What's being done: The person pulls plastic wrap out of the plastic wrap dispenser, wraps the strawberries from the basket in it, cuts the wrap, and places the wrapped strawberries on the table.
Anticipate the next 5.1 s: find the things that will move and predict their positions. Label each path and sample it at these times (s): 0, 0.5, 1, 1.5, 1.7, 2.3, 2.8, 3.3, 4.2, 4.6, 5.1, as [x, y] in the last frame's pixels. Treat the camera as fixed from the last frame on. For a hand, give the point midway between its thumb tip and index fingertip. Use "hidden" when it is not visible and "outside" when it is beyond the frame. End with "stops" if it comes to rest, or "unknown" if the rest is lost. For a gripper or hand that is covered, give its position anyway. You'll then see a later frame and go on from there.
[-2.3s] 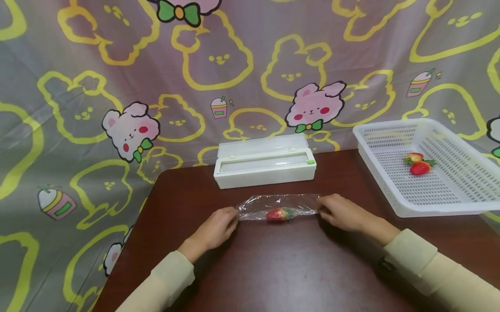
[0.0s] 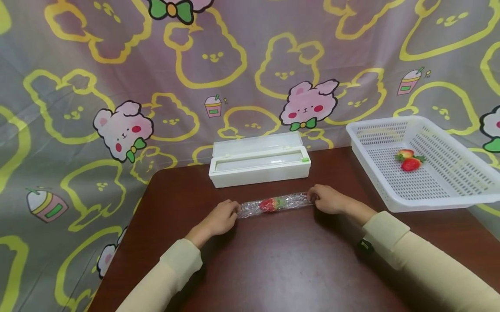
strawberry in plastic wrap: [273, 205] [272, 205] [265, 205] [264, 206] [263, 202] stops
left hand: [237, 213] [241, 208] [254, 205] [262, 204] [264, 200] [265, 200] [265, 195] [263, 196] [264, 204] stops
right hand: [313, 200] [296, 196] [268, 207] [266, 208] [266, 205] [264, 204] [262, 202] [270, 206] [275, 203] [269, 204] [269, 200]

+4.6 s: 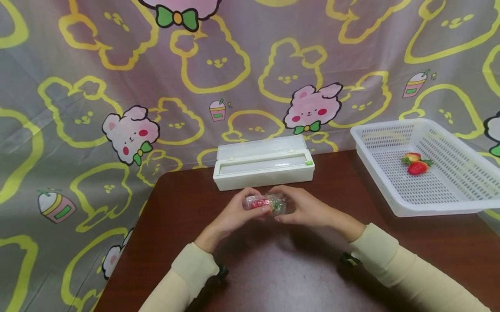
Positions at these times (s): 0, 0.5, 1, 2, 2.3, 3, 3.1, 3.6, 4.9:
strawberry in plastic wrap: [265, 205] [265, 204] [267, 207] [274, 212] [274, 214] [277, 214] [277, 214] [296, 200] [338, 187]
left hand: [266, 205] [267, 205] [268, 204] [271, 211] [272, 215] [275, 217] [276, 216] [279, 204] [310, 172]
right hand: [272, 207] [272, 203] [271, 205] [275, 215] [274, 216] [278, 218] [280, 216] [300, 203] [345, 193]

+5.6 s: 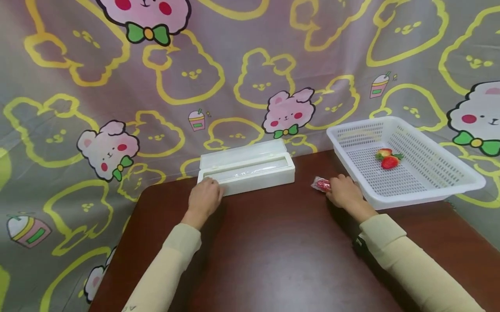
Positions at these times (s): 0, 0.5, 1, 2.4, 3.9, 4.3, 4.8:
left hand: [219, 189] [205, 187] [228, 177] [212, 171] [198, 165] [188, 169] [179, 191]
right hand: [330, 191] [319, 182] [277, 164] [279, 157] [283, 154] [291, 156] [307, 175]

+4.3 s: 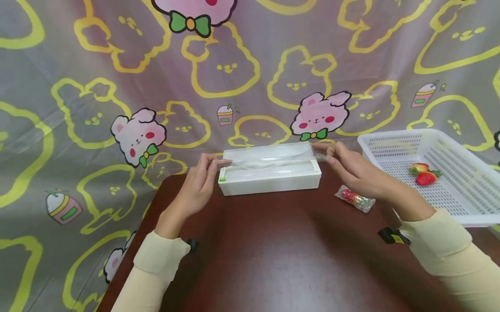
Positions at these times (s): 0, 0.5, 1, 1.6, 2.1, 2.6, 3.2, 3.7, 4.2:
clear plastic wrap sheet: [270, 162] [273, 175] [277, 220] [278, 240] [279, 244] [281, 245] [280, 242] [279, 235] [282, 237]
left hand: [219, 166] [213, 189] [222, 252] [237, 306] [235, 310] [232, 304] [267, 210] [243, 214] [255, 226]
right hand: [328, 162] [350, 186] [350, 250] [331, 301] outside [339, 301] [277, 211] [302, 210] [312, 225]

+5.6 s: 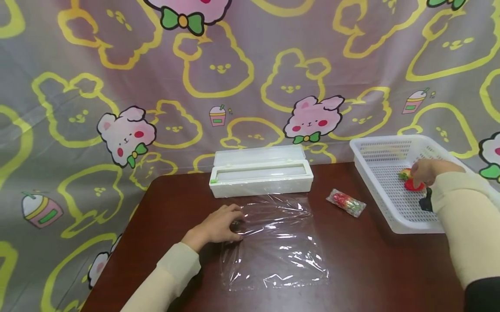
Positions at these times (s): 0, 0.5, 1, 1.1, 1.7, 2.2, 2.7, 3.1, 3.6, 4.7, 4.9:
red strawberry: hidden hidden [400, 161] [392, 152] [288, 199] [271, 219] [269, 244] [270, 249] [273, 252] stops
clear plastic wrap sheet: [273, 242] [273, 242] [273, 242] [273, 242] [273, 242] [273, 242] [273, 242] [273, 242] [266, 238] [267, 232] [267, 232]
left hand: [244, 228] [244, 230] [243, 230] [244, 229] [277, 205] [268, 225] [268, 251] [270, 251] [227, 281] [221, 276] [217, 276]

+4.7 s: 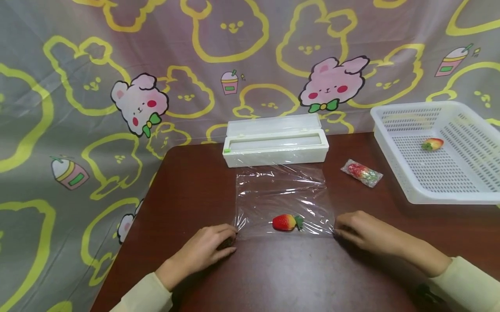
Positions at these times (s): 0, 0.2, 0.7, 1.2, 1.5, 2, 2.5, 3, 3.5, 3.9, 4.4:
red strawberry: [287, 223] [287, 223] [287, 223] [284, 219] [283, 219] [284, 220] [283, 220] [283, 218] [282, 215] [279, 209] [280, 199]
clear plastic wrap sheet: [282, 201] [282, 201] [281, 200] [280, 198] [280, 199] [279, 198] [280, 200] [280, 199] [281, 195] [279, 193] [279, 188]
left hand: [236, 243] [232, 243] [234, 228] [230, 225] [232, 227] [233, 216] [242, 225] [237, 225] [236, 220] [237, 210] [241, 199]
right hand: [335, 236] [335, 236] [335, 226] [332, 216] [328, 217] [325, 209] [322, 222] [328, 221] [328, 218] [325, 207] [323, 195]

